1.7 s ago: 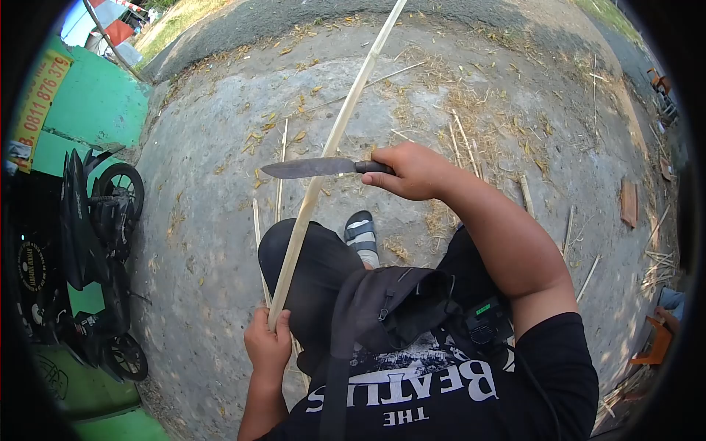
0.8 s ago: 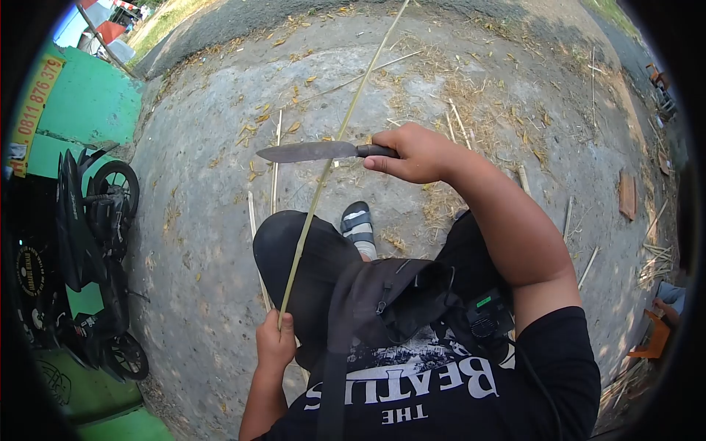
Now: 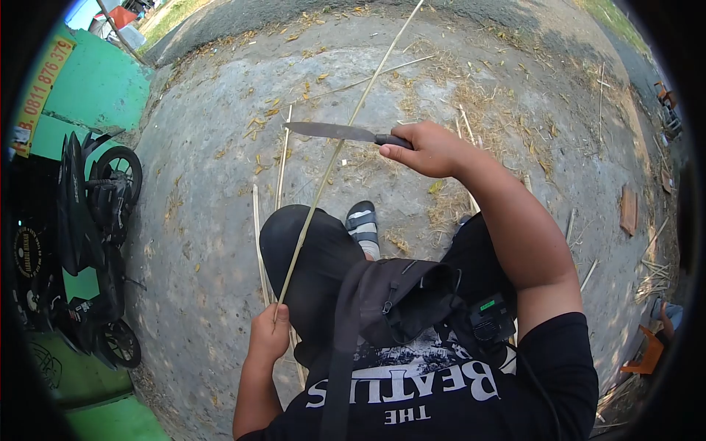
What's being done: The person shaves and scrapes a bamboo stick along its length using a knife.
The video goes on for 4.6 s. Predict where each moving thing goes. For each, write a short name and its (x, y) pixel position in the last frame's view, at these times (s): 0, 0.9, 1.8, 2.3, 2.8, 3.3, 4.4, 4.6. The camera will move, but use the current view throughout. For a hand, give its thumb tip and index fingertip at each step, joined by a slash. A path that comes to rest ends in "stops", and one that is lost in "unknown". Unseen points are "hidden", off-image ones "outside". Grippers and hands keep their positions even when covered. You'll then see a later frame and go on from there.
long bamboo strip: (340, 144) (335, 149) (335, 146) (336, 141) (340, 142) (343, 145) (342, 153) (348, 157)
large black-handled knife: (346, 132) (329, 179) (342, 132) (345, 134) (345, 142) (349, 152) (350, 135) (369, 118)
right hand: (379, 155)/(398, 156) (362, 189)/(382, 182) (373, 154)/(392, 156) (375, 152)/(395, 155) (378, 157)/(396, 157) (381, 166)/(400, 165) (389, 158)/(402, 155) (404, 147)/(414, 146)

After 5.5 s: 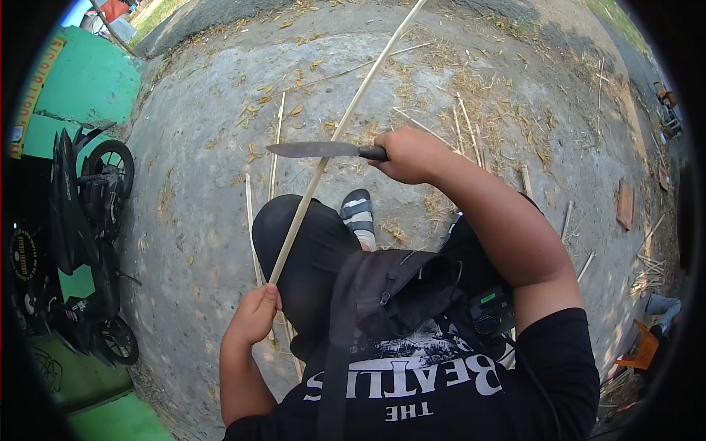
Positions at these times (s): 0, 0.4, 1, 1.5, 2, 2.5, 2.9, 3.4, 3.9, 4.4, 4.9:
long bamboo strip: (336, 137) (337, 136) (334, 137) (334, 132) (342, 129) (346, 126) (350, 127) (367, 132) (343, 131) (332, 131) (331, 130)
large black-handled knife: (328, 149) (331, 144) (339, 124) (351, 105) (367, 96) (381, 88) (361, 96) (374, 84) (368, 98) (334, 151) (326, 148)
right hand: (373, 164)/(383, 160) (377, 161)/(388, 159) (387, 147)/(391, 144) (401, 138)/(401, 134) (410, 123)/(412, 121) (415, 123)/(418, 121) (405, 132)/(407, 128) (408, 120)/(414, 117) (405, 128)/(416, 124) (371, 163)/(390, 155) (362, 157)/(381, 154)

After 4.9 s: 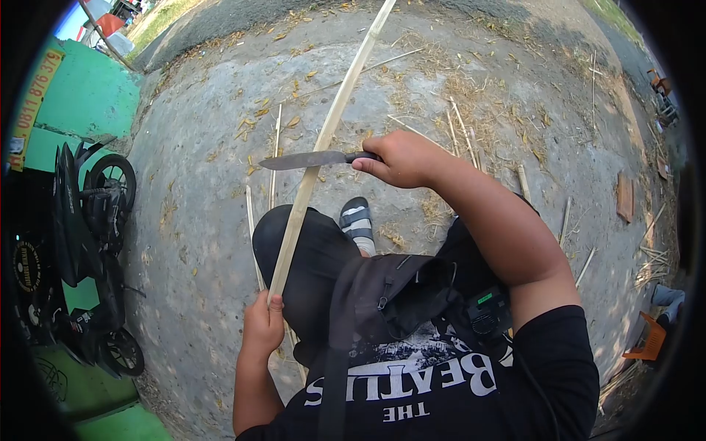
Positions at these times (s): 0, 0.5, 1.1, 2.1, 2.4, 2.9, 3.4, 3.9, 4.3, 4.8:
long bamboo strip: (324, 141) (327, 147) (325, 144) (336, 140) (335, 144) (340, 138) (342, 137) (348, 143) (345, 142) (354, 145)
large black-handled knife: (320, 159) (324, 160) (332, 133) (359, 104) (359, 93) (362, 102) (362, 100) (346, 130) (357, 119) (377, 99)
right hand: (354, 166)/(373, 162) (360, 162)/(381, 159) (363, 147)/(383, 152) (386, 119)/(408, 129) (387, 119)/(406, 128) (392, 118)/(410, 130) (394, 115)/(412, 128) (381, 141)/(403, 146) (394, 130)/(414, 139) (405, 116)/(423, 127)

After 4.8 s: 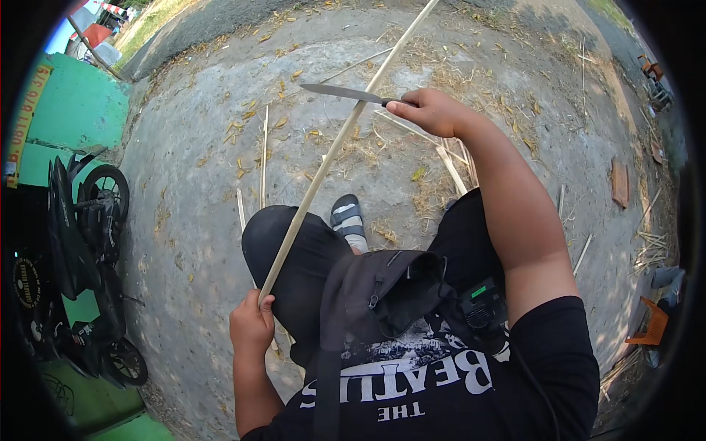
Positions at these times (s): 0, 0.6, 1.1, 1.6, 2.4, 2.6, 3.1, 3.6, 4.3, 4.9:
long bamboo strip: (338, 142) (337, 145) (323, 144) (313, 145) (315, 142) (318, 139) (318, 143) (328, 139) stops
large black-handled knife: (357, 95) (344, 112) (314, 153) (324, 130) (318, 138) (311, 152) (315, 138) (342, 112) (334, 122) (323, 132)
right hand: (386, 110)/(407, 120) (372, 124)/(393, 130) (347, 158)/(367, 156) (355, 137)/(379, 142) (349, 145)/(376, 146) (341, 158)/(365, 153) (347, 147)/(372, 148) (369, 126)/(393, 131) (361, 135)/(386, 139) (352, 143)/(375, 145)

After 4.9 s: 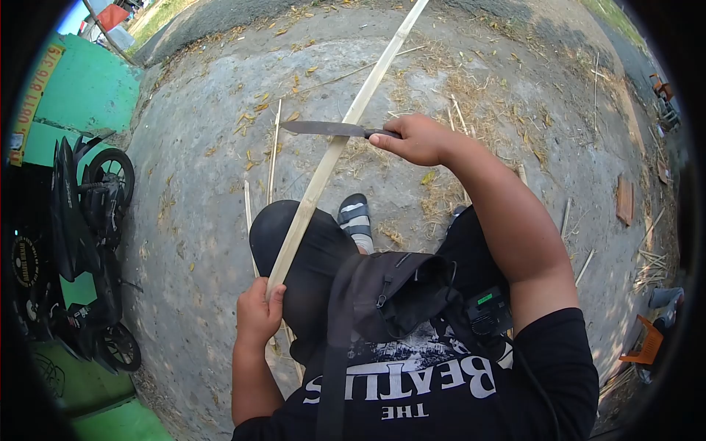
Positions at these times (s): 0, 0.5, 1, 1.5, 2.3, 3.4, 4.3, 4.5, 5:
long bamboo strip: (341, 138) (339, 144) (340, 140) (344, 143) (318, 142) (309, 150) (317, 152) stops
large black-handled knife: (341, 129) (341, 139) (362, 103) (382, 92) (337, 151) (312, 173) (318, 170) (313, 179) (320, 161)
left hand: (283, 285)/(273, 289) (283, 285)/(274, 289) (283, 284)/(274, 287) (281, 285)/(272, 290) (279, 282)/(273, 290) (283, 298)/(280, 304) (287, 303)/(278, 314) stops
right hand: (370, 142)/(392, 146) (372, 147)/(394, 149) (389, 119)/(411, 128) (401, 109)/(421, 121) (369, 154)/(392, 154) (351, 176)/(370, 168) (352, 175)/(369, 164) (351, 180)/(368, 168) (358, 164)/(373, 159)

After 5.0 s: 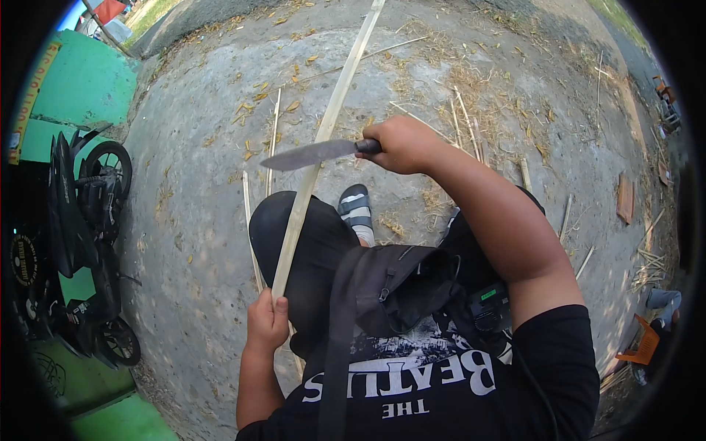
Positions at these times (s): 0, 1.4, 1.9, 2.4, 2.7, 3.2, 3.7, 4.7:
large black-handled knife: (322, 151) (327, 149) (335, 121) (322, 160) (344, 108) (326, 146) (322, 153) (353, 99)
right hand: (361, 155)/(377, 150) (369, 155)/(377, 150) (367, 145)/(379, 143) (368, 158)/(381, 153) (380, 137)/(390, 136) (370, 155)/(379, 151) (367, 156)/(377, 151) (387, 127)/(393, 129)

